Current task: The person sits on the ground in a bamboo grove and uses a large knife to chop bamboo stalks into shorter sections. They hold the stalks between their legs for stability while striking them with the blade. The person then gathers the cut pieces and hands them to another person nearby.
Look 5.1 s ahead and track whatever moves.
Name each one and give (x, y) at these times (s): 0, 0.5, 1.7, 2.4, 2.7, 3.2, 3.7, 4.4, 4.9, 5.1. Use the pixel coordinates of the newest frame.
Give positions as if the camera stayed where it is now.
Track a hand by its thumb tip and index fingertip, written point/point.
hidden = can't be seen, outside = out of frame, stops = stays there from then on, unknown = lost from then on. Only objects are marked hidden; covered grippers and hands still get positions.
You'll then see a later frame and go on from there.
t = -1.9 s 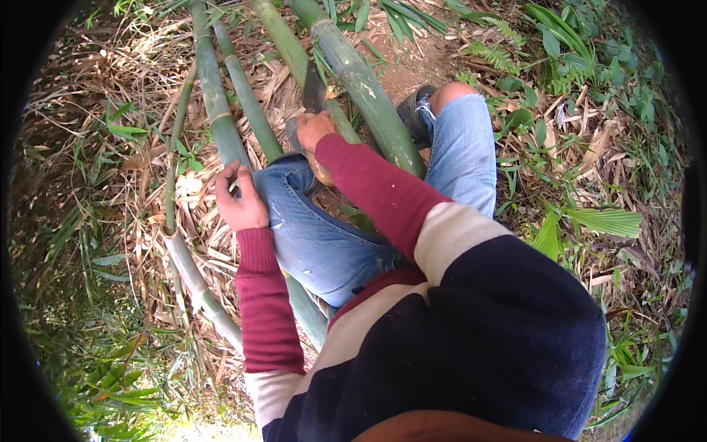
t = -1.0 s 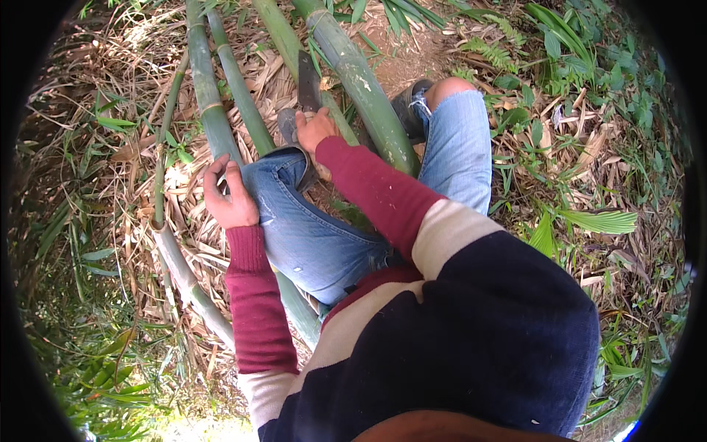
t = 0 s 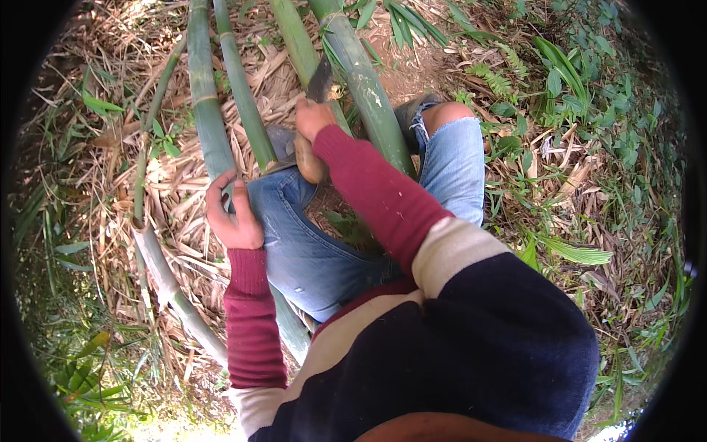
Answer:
large knife with wooden handle: (314, 106) (354, 73) (282, 54) (306, 50) (273, 96) (270, 103) (268, 110) (246, 105) (244, 96) (260, 119)
left hand: (238, 185)/(233, 174) (195, 69)/(192, 69) (276, 65)/(272, 56) (293, 71)/(279, 54) (248, 136)/(239, 117) (246, 139)/(229, 126) (244, 143)/(229, 128) (228, 147)/(216, 136) (231, 144)/(218, 132) (235, 156)/(224, 142)
right hand: (300, 98)/(326, 106) (350, 84)/(347, 87) (277, 31)/(291, 44) (413, 90)/(403, 93) (409, 90)/(396, 95) (405, 88)/(391, 99) stops

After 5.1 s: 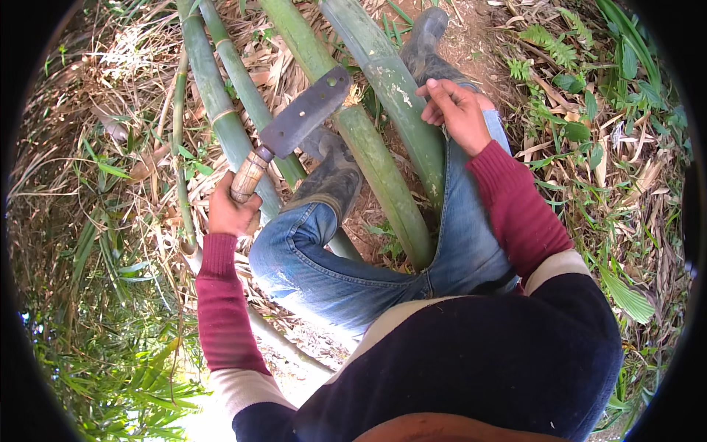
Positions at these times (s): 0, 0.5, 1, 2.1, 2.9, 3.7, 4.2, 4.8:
large knife with wooden handle: (273, 145) (257, 138) (233, 140) (279, 136) (283, 139) (277, 137) (278, 139) (247, 118)
left hand: (255, 195)/(242, 179) (241, 189)/(233, 177) (232, 196)/(220, 177) (253, 185)/(240, 168) (257, 185)/(242, 170) (249, 178)/(241, 161) (254, 190)/(242, 163) (229, 170)/(218, 147)
right hand: (430, 83)/(419, 98) (434, 81)/(421, 95) (454, 66)/(434, 77) (453, 69)/(433, 81) unknown

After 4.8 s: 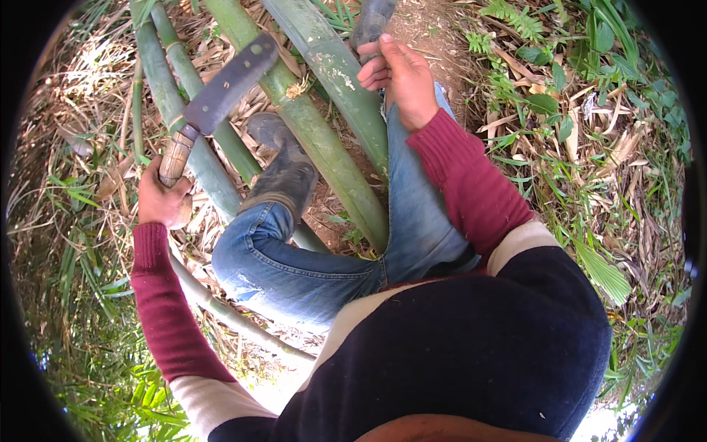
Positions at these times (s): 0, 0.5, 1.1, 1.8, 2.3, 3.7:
large knife with wooden handle: (197, 123) (186, 121) (224, 140) (231, 142) stops
left hand: (185, 177)/(173, 156) (194, 182)/(184, 159) (210, 197)/(199, 185) (214, 191)/(198, 173) (220, 195)/(207, 178) (222, 201)/(211, 187)

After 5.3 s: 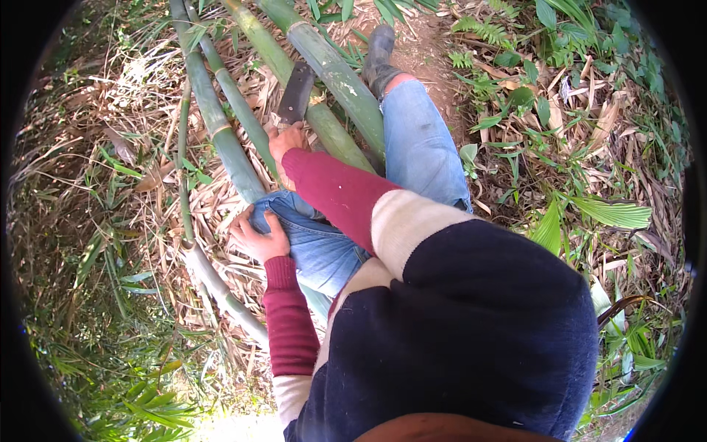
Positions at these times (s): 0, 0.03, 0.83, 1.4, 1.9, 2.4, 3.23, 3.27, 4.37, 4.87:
large knife with wooden handle: (288, 123) (284, 120) (289, 112) (322, 122) (368, 127) (369, 128) (363, 86) (362, 82) (299, 37) outside
left hand: (267, 214)/(251, 209) (267, 214)/(252, 210) (270, 214)/(260, 211) (237, 259)/(229, 255) (290, 233)/(275, 233) (277, 249)/(260, 251) (316, 247)/(294, 250) (318, 249)/(297, 251) (392, 235)/(388, 248) (395, 206)/(396, 229)
right hand: (272, 128)/(298, 129) (270, 125)/(296, 126) (281, 115)/(297, 120) (304, 114)/(312, 118) (349, 129)/(356, 134) (353, 133)/(357, 135) (352, 96)/(360, 94) (351, 92)/(358, 91) (289, 46)/(296, 44) outside

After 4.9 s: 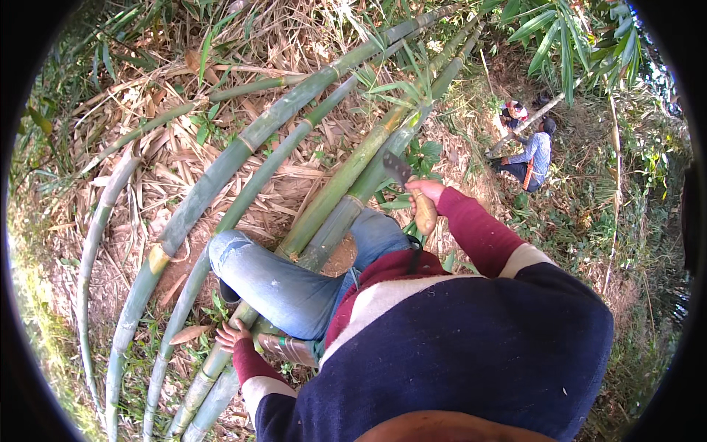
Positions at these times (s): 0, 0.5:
large knife with wooden handle: (413, 186) (460, 142)
right hand: (406, 184)/(408, 188) (458, 155)/(460, 157)

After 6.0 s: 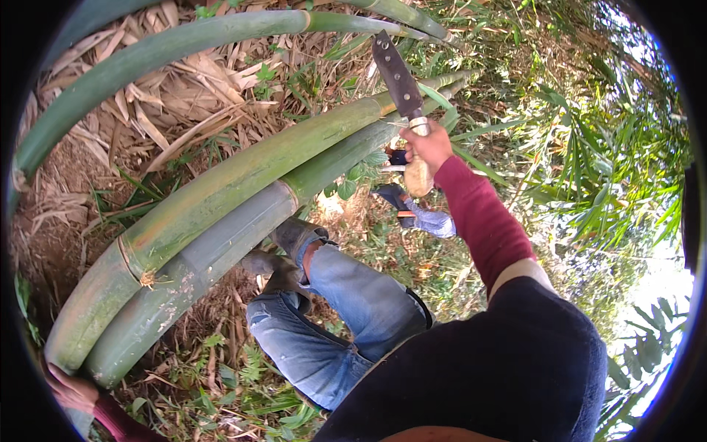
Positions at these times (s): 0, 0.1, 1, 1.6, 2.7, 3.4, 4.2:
large knife with wooden handle: (413, 113) (413, 133) (375, 143) (427, 214) (177, 254) (251, 195) (266, 107)
right hand: (403, 131)/(410, 127) (399, 146)/(403, 145) (382, 132)/(376, 133) (418, 238)/(412, 222) (212, 280)/(177, 236) (285, 209)/(262, 184) (270, 67)/(239, 60)

